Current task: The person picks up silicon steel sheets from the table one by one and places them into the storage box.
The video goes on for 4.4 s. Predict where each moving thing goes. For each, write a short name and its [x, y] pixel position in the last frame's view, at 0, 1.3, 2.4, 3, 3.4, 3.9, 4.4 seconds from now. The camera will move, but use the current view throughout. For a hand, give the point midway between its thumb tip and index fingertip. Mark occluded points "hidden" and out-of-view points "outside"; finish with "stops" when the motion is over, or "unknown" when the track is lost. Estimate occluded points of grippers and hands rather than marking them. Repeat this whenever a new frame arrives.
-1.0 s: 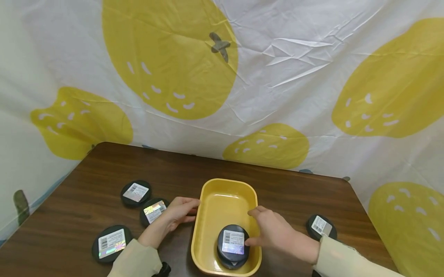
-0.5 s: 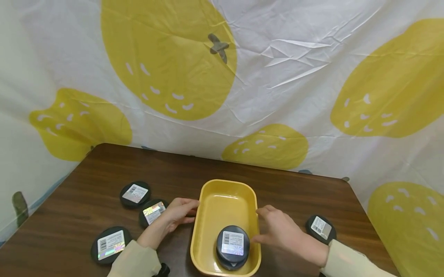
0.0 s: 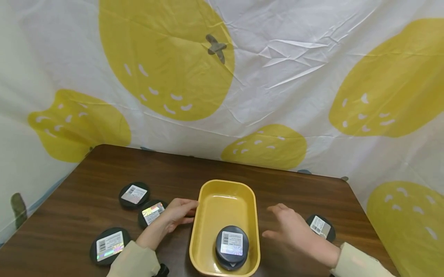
right hand: [259, 214] [287, 217] [306, 223] [310, 224] stops

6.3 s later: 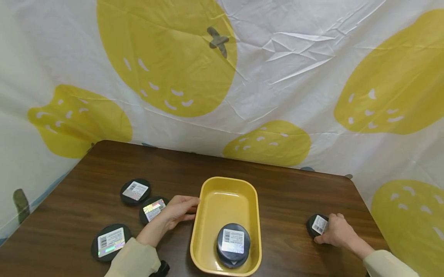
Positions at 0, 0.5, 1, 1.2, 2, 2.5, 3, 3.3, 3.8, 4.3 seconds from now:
black round disc with barcode label: [320, 226] [320, 224] [319, 223] [318, 223] [308, 221] [302, 220] [294, 218] [288, 217] [278, 214] [267, 209]
right hand: [311, 225] [313, 222] [312, 219] [311, 219] [301, 219] [294, 216] [287, 215] [281, 215] [273, 211] [263, 206]

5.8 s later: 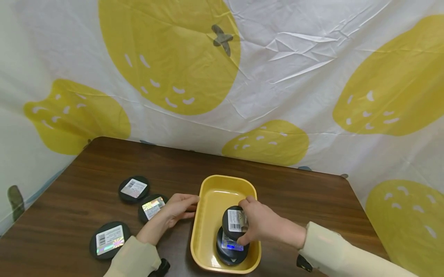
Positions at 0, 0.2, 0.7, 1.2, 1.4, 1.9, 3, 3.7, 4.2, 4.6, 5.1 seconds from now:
black round disc with barcode label: [236, 222] [237, 226] [235, 228] [233, 231] stops
right hand: [234, 218] [235, 222] [233, 226] [232, 229] [232, 230] [232, 231] [231, 231] [231, 229] [229, 217] [232, 209] [237, 202]

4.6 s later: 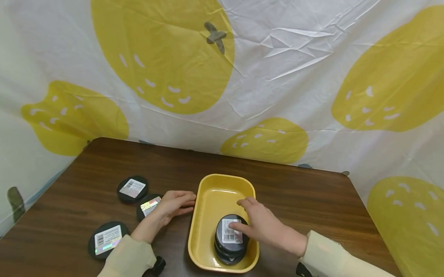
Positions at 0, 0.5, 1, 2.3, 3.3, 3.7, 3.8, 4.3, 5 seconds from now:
left hand: [194, 191] [191, 191] [189, 191] [162, 185] [155, 198] [156, 201] stops
right hand: [229, 208] [235, 201] [241, 193] [251, 186] [248, 189] [248, 190] [247, 190] [247, 191] [246, 193]

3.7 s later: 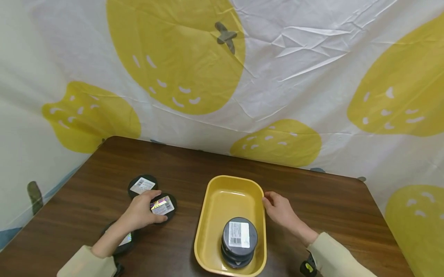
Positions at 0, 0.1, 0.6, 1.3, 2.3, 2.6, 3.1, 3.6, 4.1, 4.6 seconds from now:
black round disc with holographic barcode label: [162, 207] [162, 207] [162, 207] [163, 207] [174, 194] [183, 189] [200, 182] [221, 180] [237, 183] [245, 186]
left hand: [165, 200] [165, 201] [165, 201] [166, 202] [177, 189] [185, 184] [200, 177] [219, 176] [234, 179] [242, 182]

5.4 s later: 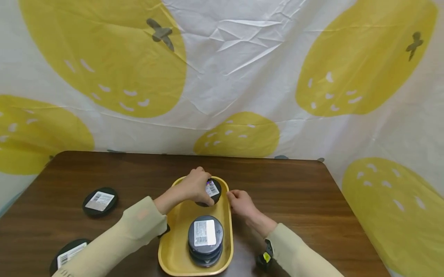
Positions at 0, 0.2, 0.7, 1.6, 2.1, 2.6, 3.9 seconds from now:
black round disc with holographic barcode label: [208, 191] [208, 192] [208, 195] [208, 201] stops
left hand: [209, 187] [209, 189] [209, 194] [210, 200] [211, 201] [211, 202] [182, 178]

